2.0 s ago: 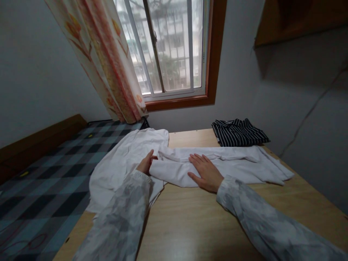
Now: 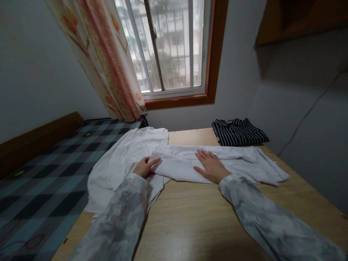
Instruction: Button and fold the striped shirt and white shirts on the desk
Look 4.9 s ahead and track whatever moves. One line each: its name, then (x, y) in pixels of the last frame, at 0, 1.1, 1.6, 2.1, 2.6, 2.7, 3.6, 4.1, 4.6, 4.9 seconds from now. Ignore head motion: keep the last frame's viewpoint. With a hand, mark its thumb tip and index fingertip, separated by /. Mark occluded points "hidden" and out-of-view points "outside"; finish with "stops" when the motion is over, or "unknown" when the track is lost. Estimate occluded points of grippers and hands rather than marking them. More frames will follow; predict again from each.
white collared button-up shirt: (220, 162) (224, 163) (224, 163) (226, 162) (223, 163) (224, 162) (229, 158) (222, 164) stops
right hand: (195, 167)/(195, 154) (195, 167)/(195, 154) (195, 167)/(195, 154) (195, 167)/(195, 155) (194, 168)/(194, 154) (194, 168)/(194, 154) (201, 142)/(199, 147) (203, 142)/(204, 143) (222, 154)/(224, 149) (219, 162)/(220, 155)

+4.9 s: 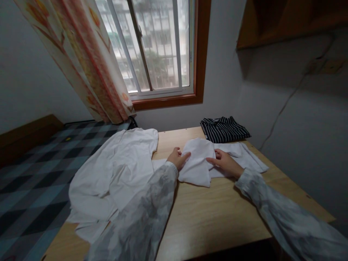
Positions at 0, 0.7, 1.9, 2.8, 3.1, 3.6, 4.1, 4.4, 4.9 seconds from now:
white collared button-up shirt: (212, 162) (196, 157) (202, 158) (200, 165) (201, 165) (201, 167) (202, 166) stops
left hand: (189, 154)/(181, 150) (168, 150)/(163, 151) (181, 163)/(177, 159) (178, 156)/(173, 158) (177, 154)/(176, 152) (179, 150)/(178, 153) (175, 150)/(173, 151) (186, 163)/(188, 153) (190, 170)/(190, 153)
right hand: (207, 159)/(208, 153) (189, 162)/(196, 161) (202, 162)/(204, 158) (195, 162)/(194, 156) (204, 149)/(206, 147) (187, 149)/(190, 150) (198, 140)/(200, 140) (205, 157)/(212, 162) (206, 164)/(213, 170)

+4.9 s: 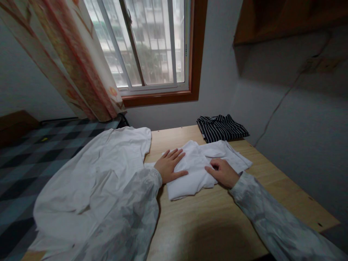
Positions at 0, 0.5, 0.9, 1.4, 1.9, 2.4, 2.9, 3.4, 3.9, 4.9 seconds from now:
white collared button-up shirt: (201, 166) (202, 165) (203, 164) (202, 164) (202, 163) (202, 163) (203, 163) (206, 163) (202, 163) (192, 159)
left hand: (187, 174)/(187, 155) (191, 175)/(195, 157) (191, 174)/(194, 158) (191, 172)/(193, 157) (194, 183)/(191, 154) (191, 174)/(189, 154) (197, 172)/(198, 154) (200, 181)/(204, 161) (179, 165)/(181, 151) unknown
right hand: (205, 167)/(212, 173) (217, 167)/(211, 156) (224, 168)/(219, 155) (203, 182)/(213, 180) (216, 175)/(217, 171) (213, 185)/(207, 165) (216, 162)/(212, 149) unknown

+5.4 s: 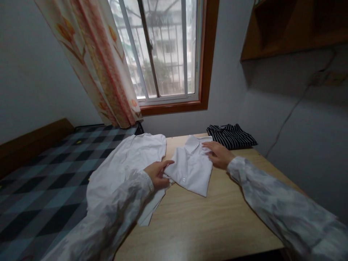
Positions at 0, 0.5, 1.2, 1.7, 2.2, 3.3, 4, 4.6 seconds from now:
white collared button-up shirt: (191, 165) (193, 163) (196, 164) (197, 158) (192, 154) stops
left hand: (169, 180)/(174, 162) (174, 186)/(177, 171) (173, 174)/(183, 162) (180, 169)/(185, 167) (177, 152)/(177, 158) (185, 162)/(179, 164) (182, 159)/(179, 161) (178, 157)/(177, 163)
right hand: (209, 155)/(202, 147) (212, 177)/(203, 163) (217, 175)/(206, 165) (213, 163)/(208, 162) (206, 146)/(208, 153) (210, 154)/(213, 159) (210, 156)/(211, 158) (209, 157)/(213, 160)

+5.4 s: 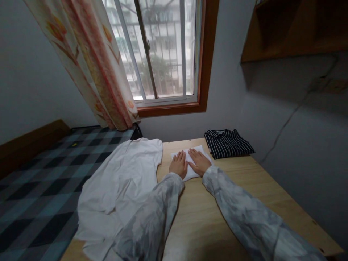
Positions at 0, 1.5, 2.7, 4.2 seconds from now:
white collared button-up shirt: (190, 162) (191, 162) (194, 170) (196, 171)
left hand: (186, 162)/(186, 152) (201, 186)/(198, 170) unknown
right hand: (189, 162)/(187, 152) (206, 175)/(206, 183) (208, 162)/(211, 153) (207, 159)/(203, 158)

